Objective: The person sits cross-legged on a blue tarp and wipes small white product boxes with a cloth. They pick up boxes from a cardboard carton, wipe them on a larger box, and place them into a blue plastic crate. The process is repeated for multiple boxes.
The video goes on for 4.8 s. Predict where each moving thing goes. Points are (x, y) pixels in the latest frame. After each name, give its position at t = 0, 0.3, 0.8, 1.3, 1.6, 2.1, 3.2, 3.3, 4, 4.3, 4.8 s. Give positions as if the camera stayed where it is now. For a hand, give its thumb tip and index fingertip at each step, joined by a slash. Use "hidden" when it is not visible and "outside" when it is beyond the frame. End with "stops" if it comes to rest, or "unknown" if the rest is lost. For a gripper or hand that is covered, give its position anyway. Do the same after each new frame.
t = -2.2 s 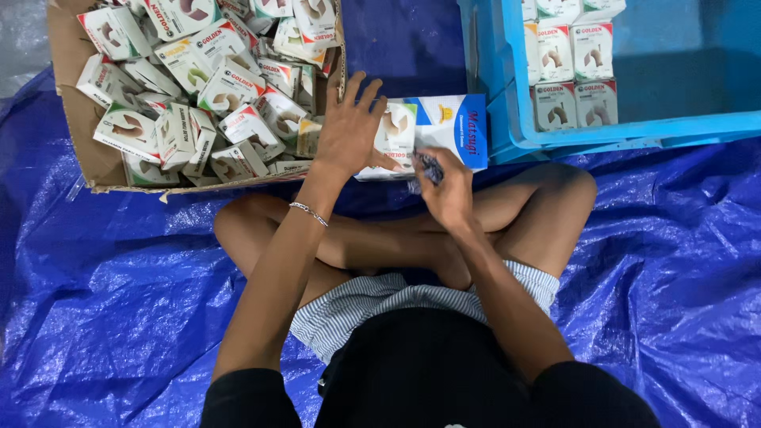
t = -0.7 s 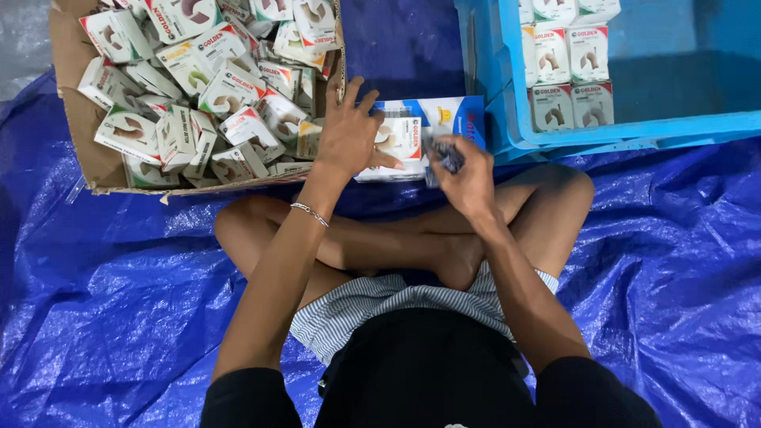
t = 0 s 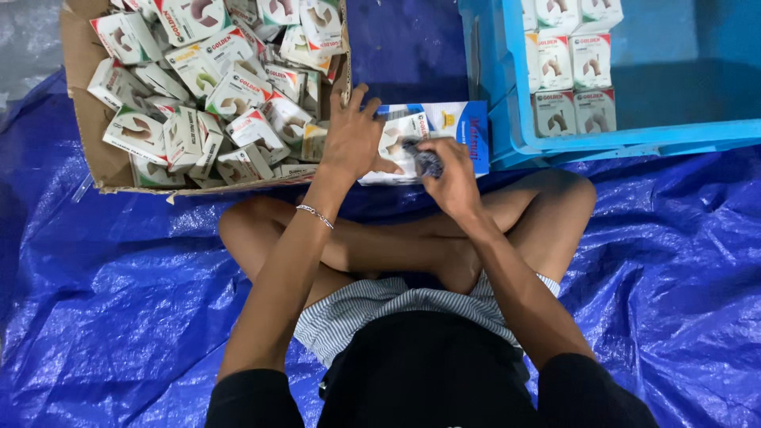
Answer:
dark patterned cloth: (424, 160) (454, 134) (442, 142) stops
small white Golden product box: (403, 139) (406, 128) (427, 121) (437, 89) (461, 94) (559, 66) (564, 76) (565, 78) (554, 79) (564, 60) (559, 61)
left hand: (397, 168)/(378, 127) (406, 157)/(376, 131) (426, 126)/(385, 141) (429, 96)/(429, 89) (463, 141)/(441, 35) (544, 112)/(543, 23) (550, 99)/(554, 39) (545, 101)/(555, 43) (543, 90)/(533, 72) (550, 90)/(550, 77) (418, 86)/(406, 84)
right hand: (421, 169)/(417, 149) (451, 130)/(459, 120) (417, 153)/(442, 105) (416, 128)/(474, 35) (456, 148)/(480, 40) (574, 119)/(589, 1) (580, 95)/(579, 28) (577, 96)/(579, 36) (565, 95)/(568, 58) (566, 90)/(569, 61) (417, 97)/(413, 86)

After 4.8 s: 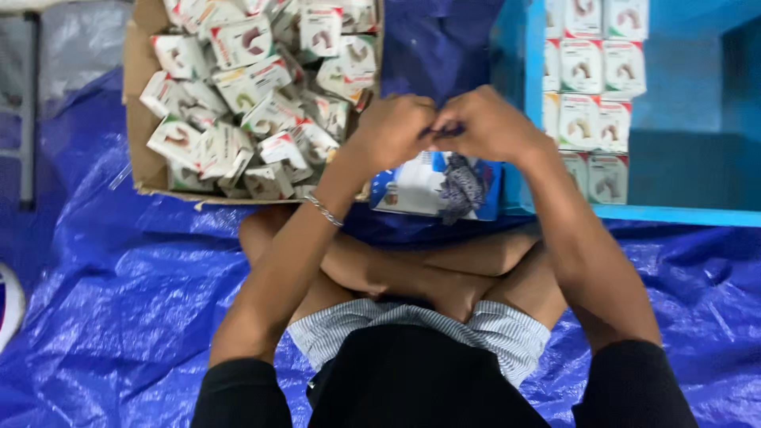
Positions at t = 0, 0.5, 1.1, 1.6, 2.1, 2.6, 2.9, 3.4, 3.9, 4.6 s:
dark patterned cloth: (460, 188) (460, 188) (460, 188) (460, 188) (460, 188) (458, 159) (418, 154) (426, 178) (424, 200) (433, 179)
small white Golden product box: (272, 117) (272, 117) (271, 99) (321, 110) (404, 173) (411, 178) (414, 184) (416, 179) (420, 177) (421, 186)
left hand: (436, 137)/(425, 133) (282, 123)/(258, 99) (262, 106)/(255, 103) (308, 93)/(285, 127) (392, 208)/(398, 134) (398, 212)/(403, 150) (405, 206)/(399, 158) (406, 209)/(404, 155) (407, 209)/(403, 154) (412, 213)/(407, 156)
right hand: (432, 150)/(430, 139) (303, 123)/(296, 99) (281, 121)/(274, 105) (325, 151)/(321, 66) (405, 209)/(400, 131) (455, 168)/(456, 139) (414, 168)/(415, 139) (425, 190)/(422, 176) (422, 208)/(417, 196) (426, 183)/(432, 171)

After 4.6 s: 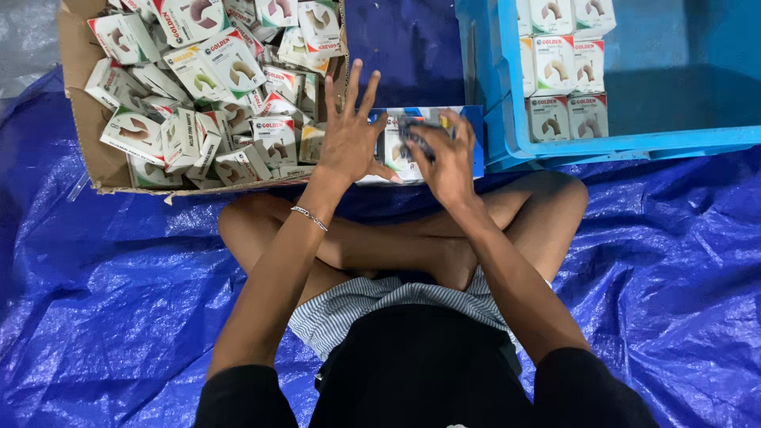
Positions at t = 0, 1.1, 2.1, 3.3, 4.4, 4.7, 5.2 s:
dark patterned cloth: (415, 138) (422, 143) (414, 164) (439, 127) (447, 128) (442, 172) (438, 124)
left hand: (397, 179)/(385, 119) (399, 177)/(386, 118) (399, 180)/(388, 115) (400, 180)/(385, 115) (405, 162)/(383, 114) (401, 164)/(380, 116) (399, 182)/(389, 119)
right hand: (409, 142)/(413, 128) (415, 144)/(421, 131) (401, 179)/(404, 162) (430, 121)/(437, 138) (435, 122)/(437, 127) (429, 166)/(439, 175) (423, 116)/(427, 121)

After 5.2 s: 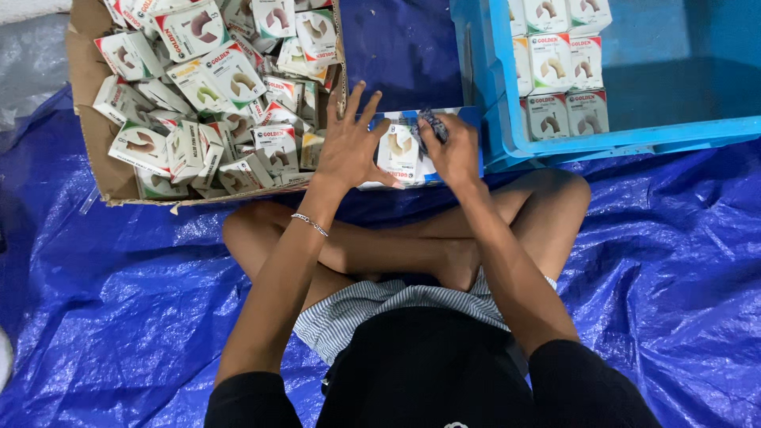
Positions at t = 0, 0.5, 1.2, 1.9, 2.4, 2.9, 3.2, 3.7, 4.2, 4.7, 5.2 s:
dark patterned cloth: (433, 126) (424, 176) (435, 160) (393, 159) (444, 157) (423, 151) (423, 151) (426, 108) (415, 160) (396, 161) (395, 141)
small white Golden product box: (398, 152) (394, 139) (396, 140) (398, 135) (407, 138) (399, 126) (399, 133) (405, 149) (403, 138) stops
left hand: (399, 185)/(386, 123) (407, 169)/(374, 119) (395, 166)/(379, 121) (392, 176)/(373, 129) (404, 157)/(376, 141) (391, 131)/(379, 147) (415, 156)/(392, 102) (405, 181)/(386, 141) (400, 173)/(393, 125) (389, 173)/(385, 114) (394, 173)/(383, 124)
right hand: (419, 118)/(423, 123) (417, 172)/(424, 173) (418, 153)/(424, 153) (385, 167)/(384, 154) (414, 178)/(447, 122) (388, 163)/(416, 96) (407, 176)/(411, 105) (416, 94)/(424, 81) (412, 168)/(403, 148) (394, 171)/(387, 148) (398, 148)/(389, 125)

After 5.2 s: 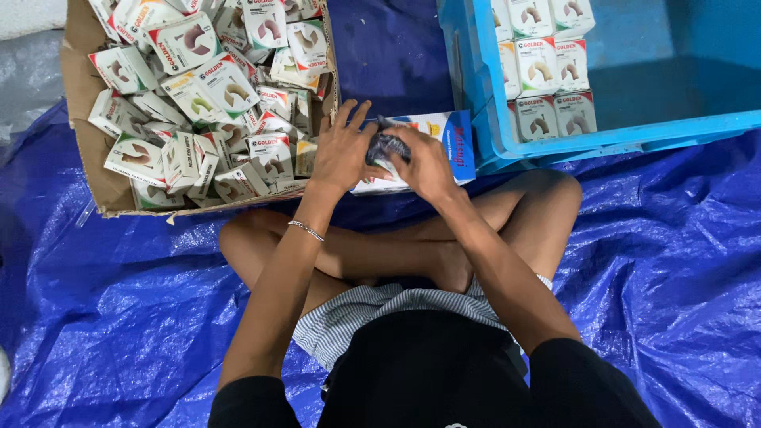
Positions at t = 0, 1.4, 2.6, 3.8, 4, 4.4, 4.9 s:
small white Golden product box: (396, 141) (379, 132) (599, 62) (579, 55) (573, 62) stops
left hand: (387, 177)/(375, 130) (375, 166)/(372, 99) (564, 102)/(588, 35) (551, 101)/(553, 58) (536, 101)/(531, 64) (393, 102)/(384, 96) (281, 147)/(267, 138)
right hand: (391, 152)/(381, 130) (390, 156)/(412, 102) (616, 95)/(607, 27) (558, 93)/(559, 58) (542, 63)/(556, 64) (397, 90)/(407, 88) (301, 139)/(313, 142)

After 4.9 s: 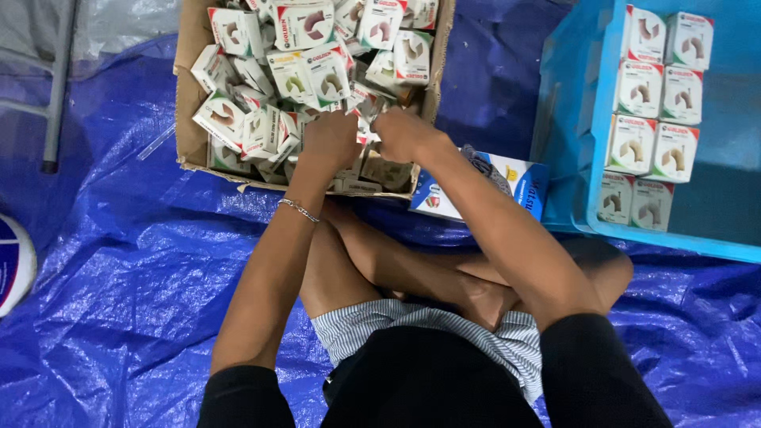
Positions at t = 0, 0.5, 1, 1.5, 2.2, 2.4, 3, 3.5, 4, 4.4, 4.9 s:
dark patterned cloth: (487, 172) (487, 172) (487, 172) (487, 172) (508, 165) (497, 178) (476, 204) (474, 208) (464, 197) (485, 176) (499, 184)
small white Golden product box: (363, 128) (355, 131) (370, 92) (439, 136) (473, 187) (467, 190) (470, 185) (469, 181) (469, 183) stops
left hand: (359, 144)/(347, 132) (348, 125)/(336, 125) (387, 102)/(363, 64) (437, 180)/(440, 97) (459, 211)/(474, 157) (462, 216)/(467, 153) (451, 210)/(457, 160) (452, 209)/(457, 159) (449, 212)/(456, 157) stops
right hand: (381, 143)/(393, 150) (368, 138)/(372, 119) (391, 102)/(384, 53) (450, 145)/(455, 94) (520, 179)/(506, 160) (485, 196)/(493, 171) (466, 211)/(474, 196) (463, 211)/(467, 200) (454, 204)/(469, 176) (474, 171)/(485, 162) (487, 175)/(498, 177)

